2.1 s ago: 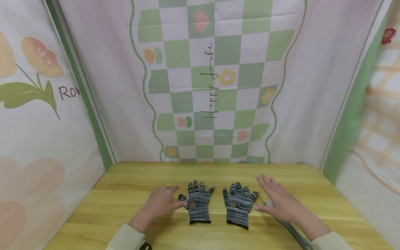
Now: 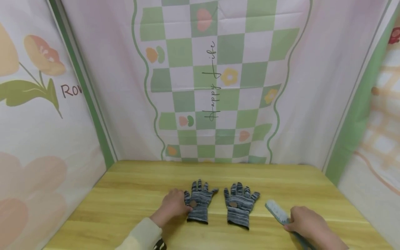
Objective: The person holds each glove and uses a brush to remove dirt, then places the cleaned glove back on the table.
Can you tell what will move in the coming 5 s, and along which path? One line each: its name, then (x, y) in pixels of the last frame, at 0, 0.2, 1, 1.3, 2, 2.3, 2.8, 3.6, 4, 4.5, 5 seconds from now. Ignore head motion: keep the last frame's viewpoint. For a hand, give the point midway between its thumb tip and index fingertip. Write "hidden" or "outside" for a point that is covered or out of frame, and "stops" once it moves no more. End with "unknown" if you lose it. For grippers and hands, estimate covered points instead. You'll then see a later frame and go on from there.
grey striped knit glove: (200, 202) (200, 202) (200, 203) (200, 202) (198, 204) (198, 205) (199, 206) (202, 206) (204, 203) (208, 207) (208, 209)
blue-grey cleaning brush: (285, 219) (285, 220) (285, 220) (285, 220) (286, 219) (286, 218) (280, 209) (248, 199) (234, 200) (225, 200) (221, 202)
small brown dirt clump: (193, 203) (193, 204) (193, 201) (193, 201) (191, 202) (191, 202) (194, 201) (200, 199) (202, 195) hidden hidden
left hand: (196, 206) (197, 207) (195, 205) (195, 204) (195, 205) (197, 206) (198, 204) (205, 203) (206, 200) (210, 201) (210, 201)
right hand: (295, 225) (295, 224) (296, 225) (297, 225) (296, 225) (296, 223) (290, 213) (259, 206) (243, 205) (234, 206) (231, 208)

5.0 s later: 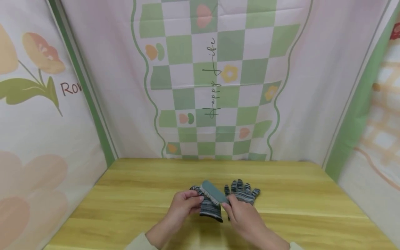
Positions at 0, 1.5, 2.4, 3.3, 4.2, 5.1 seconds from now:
grey striped knit glove: (209, 206) (203, 204) stops
left hand: (211, 198) (206, 197) stops
right hand: (231, 205) (237, 203) (235, 210) (235, 204) (232, 210) (238, 210)

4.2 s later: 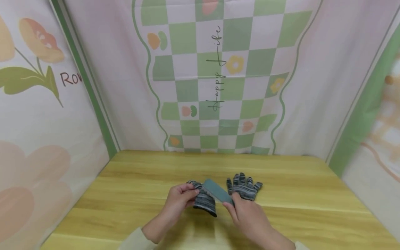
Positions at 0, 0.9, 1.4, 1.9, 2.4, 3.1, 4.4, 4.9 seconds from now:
blue-grey cleaning brush: (224, 197) (230, 196) (222, 194) (225, 198) (226, 202) (233, 196) (222, 199) (227, 200)
small brown dirt clump: hidden (209, 192) hidden hidden hidden hidden (221, 185) (221, 185)
right hand: (235, 205) (241, 205) (233, 202) (236, 206) (237, 210) (244, 205) (233, 208) (239, 209)

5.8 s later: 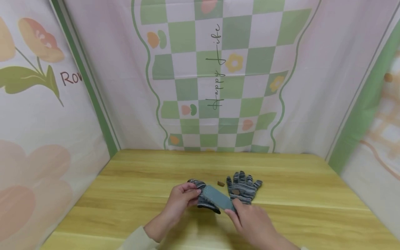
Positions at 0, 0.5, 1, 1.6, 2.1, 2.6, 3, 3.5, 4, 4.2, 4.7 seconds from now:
grey striped knit glove: (204, 198) (202, 193) (203, 191) (203, 192) (202, 191) (207, 193) (207, 195) (204, 191) (207, 192) (204, 189) (205, 184)
blue-grey cleaning brush: (225, 203) (224, 205) (227, 204) (225, 203) (232, 207) (234, 194) (229, 199) (235, 204) (228, 198) (225, 201) (228, 207)
right hand: (237, 212) (236, 213) (240, 212) (237, 212) (245, 215) (245, 203) (240, 208) (247, 211) (241, 208) (237, 210) (240, 216)

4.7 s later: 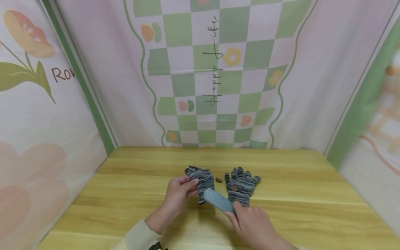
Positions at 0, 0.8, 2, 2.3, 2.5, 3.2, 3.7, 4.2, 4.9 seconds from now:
grey striped knit glove: (202, 182) (205, 183) (206, 189) (203, 189) (202, 189) (201, 185) stops
blue-grey cleaning brush: (226, 205) (222, 200) (228, 189) (223, 194) (223, 196) (235, 194) (223, 193) (226, 196) (231, 193)
right hand: (238, 214) (235, 209) (241, 198) (236, 204) (236, 206) (247, 202) (235, 202) (238, 205) (244, 204)

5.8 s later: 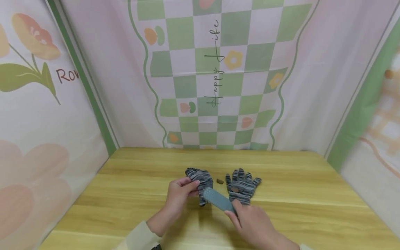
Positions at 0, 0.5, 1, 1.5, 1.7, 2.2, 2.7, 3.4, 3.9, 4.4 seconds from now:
blue-grey cleaning brush: (226, 204) (238, 195) (228, 196) (231, 202) (236, 204) (230, 194) (227, 204) (233, 192) (227, 195) (237, 201)
right hand: (238, 213) (250, 205) (240, 206) (243, 210) (248, 210) (243, 206) (240, 214) (246, 202) (240, 205) (249, 209)

